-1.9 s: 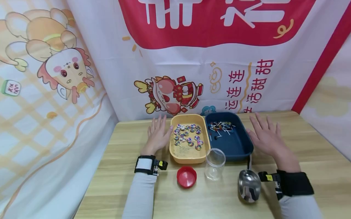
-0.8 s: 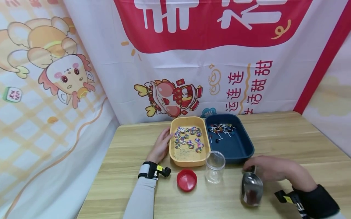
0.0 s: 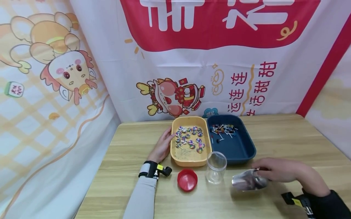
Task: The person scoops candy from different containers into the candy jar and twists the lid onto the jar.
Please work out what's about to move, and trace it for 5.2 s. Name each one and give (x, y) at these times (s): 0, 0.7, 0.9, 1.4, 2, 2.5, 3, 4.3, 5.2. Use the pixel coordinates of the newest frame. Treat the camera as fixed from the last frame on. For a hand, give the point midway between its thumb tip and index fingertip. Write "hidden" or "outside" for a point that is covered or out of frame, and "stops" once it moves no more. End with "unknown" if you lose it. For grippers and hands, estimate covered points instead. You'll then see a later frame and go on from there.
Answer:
metal scoop: (251, 180) (247, 151) (241, 144) (236, 138) (233, 145) (224, 137) (221, 134) (227, 125) (246, 155)
yellow lollipop: hidden hidden hidden hidden hidden hidden hidden (226, 127) (246, 160)
right hand: (251, 174) (250, 156) (247, 152) (245, 144) (240, 150) (232, 146) (227, 143) (234, 136) (260, 159)

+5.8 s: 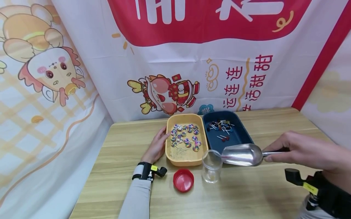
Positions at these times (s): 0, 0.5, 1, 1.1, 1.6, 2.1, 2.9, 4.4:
metal scoop: (245, 155) (249, 145) (240, 147) (235, 143) (229, 140) (220, 132) (216, 128) (229, 119)
yellow lollipop: (227, 171) (213, 181) stops
right hand: (258, 159) (259, 152) (245, 149) (242, 147) (235, 144) (225, 140) (222, 138) (239, 129)

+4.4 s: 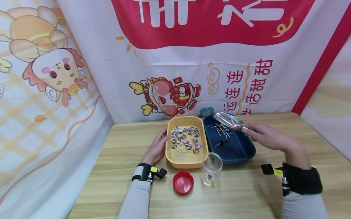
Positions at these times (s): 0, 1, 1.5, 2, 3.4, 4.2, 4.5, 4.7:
metal scoop: (230, 122) (243, 148) (243, 153) (245, 155) (233, 143) (222, 133) (217, 132) (217, 132)
right hand: (239, 132) (259, 149) (257, 155) (259, 156) (240, 145) (227, 141) (223, 143) (223, 143)

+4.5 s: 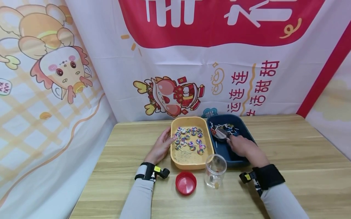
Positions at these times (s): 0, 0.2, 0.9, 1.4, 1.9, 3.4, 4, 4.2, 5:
metal scoop: (221, 133) (221, 133) (222, 132) (224, 122) (237, 121) (249, 162) (252, 153) (254, 148) (235, 138)
right hand: (226, 144) (226, 144) (228, 142) (232, 134) (251, 133) (263, 164) (266, 157) (264, 152) (241, 144)

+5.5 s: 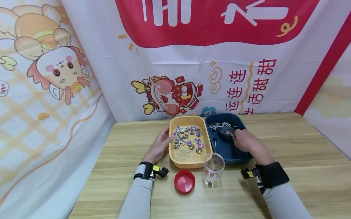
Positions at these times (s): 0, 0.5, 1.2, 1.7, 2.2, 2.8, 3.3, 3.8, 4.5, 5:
metal scoop: (227, 132) (221, 131) (222, 133) (223, 126) (230, 118) (237, 129) (246, 155) (245, 159) (251, 145) (246, 141)
right hand: (231, 139) (226, 141) (228, 143) (231, 139) (235, 129) (251, 138) (261, 154) (260, 157) (260, 148) (250, 143)

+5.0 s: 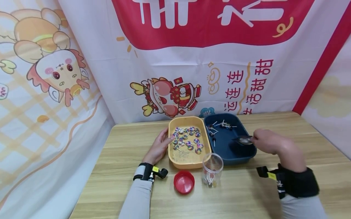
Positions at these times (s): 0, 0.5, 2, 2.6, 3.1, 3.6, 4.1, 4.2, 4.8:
metal scoop: (244, 141) (232, 132) (227, 132) (224, 127) (234, 127) (224, 139) (220, 133) (220, 134) (221, 127)
right hand: (248, 143) (236, 139) (232, 144) (235, 139) (245, 137) (231, 144) (224, 143) (225, 144) (229, 139)

